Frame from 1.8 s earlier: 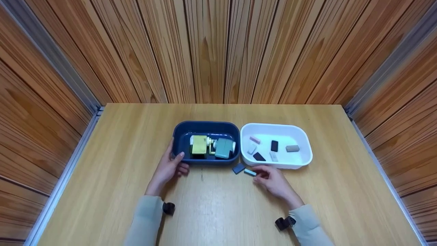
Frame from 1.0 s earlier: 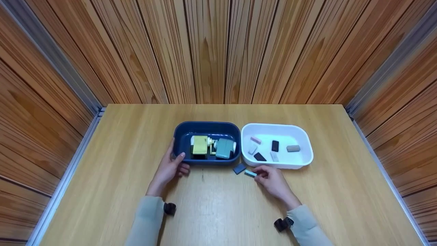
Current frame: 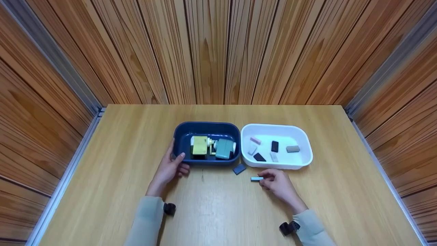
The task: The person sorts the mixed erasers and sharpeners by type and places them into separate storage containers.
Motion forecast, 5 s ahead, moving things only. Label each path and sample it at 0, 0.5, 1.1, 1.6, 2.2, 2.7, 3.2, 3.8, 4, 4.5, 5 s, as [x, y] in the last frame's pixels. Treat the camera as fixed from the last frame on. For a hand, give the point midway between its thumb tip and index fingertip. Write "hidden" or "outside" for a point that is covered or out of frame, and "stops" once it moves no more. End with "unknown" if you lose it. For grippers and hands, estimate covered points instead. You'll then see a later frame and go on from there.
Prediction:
small green eraser: [257, 179] [258, 178] [259, 178] [261, 176] [266, 172] [269, 169] [272, 165] [274, 163] [275, 160] [276, 153] [277, 147]
right hand: [263, 179] [265, 178] [266, 178] [269, 176] [272, 172] [277, 169] [279, 167] [281, 163] [282, 161] [283, 154] [284, 148]

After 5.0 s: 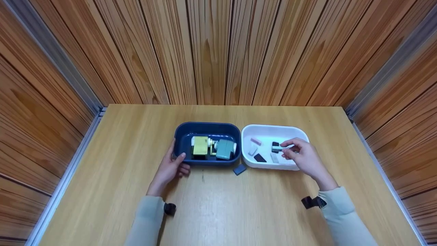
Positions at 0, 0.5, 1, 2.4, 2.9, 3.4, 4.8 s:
small green eraser: [278, 148] [279, 144] [277, 137] [274, 129] [265, 152] stops
right hand: [285, 149] [286, 143] [284, 137] [282, 127] [282, 128] [283, 128] [282, 151]

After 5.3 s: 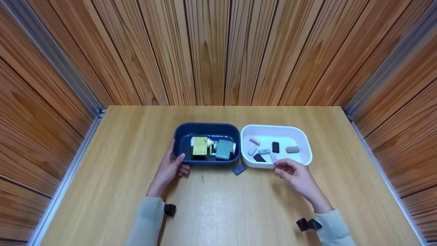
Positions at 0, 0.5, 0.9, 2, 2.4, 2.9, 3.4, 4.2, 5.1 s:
dark blue eraser: [239, 169] [239, 169] [239, 169] [236, 174] [235, 177] [238, 186] [239, 188] [240, 188] [248, 175]
right hand: [277, 168] [268, 177] [254, 177] [240, 177] [238, 179] [240, 187] [241, 190] [241, 188] [248, 177]

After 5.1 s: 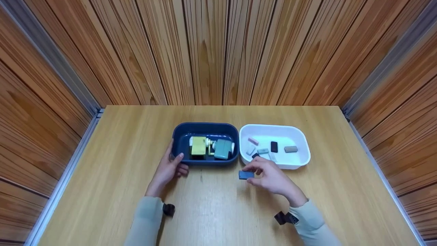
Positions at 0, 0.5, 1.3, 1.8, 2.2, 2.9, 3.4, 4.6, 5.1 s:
dark blue eraser: [247, 175] [252, 170] [274, 164] [283, 161] [283, 156] [279, 143] [276, 134] [271, 129] [269, 141]
right hand: [247, 176] [252, 171] [274, 166] [284, 163] [284, 157] [281, 143] [279, 134] [275, 130] [277, 131]

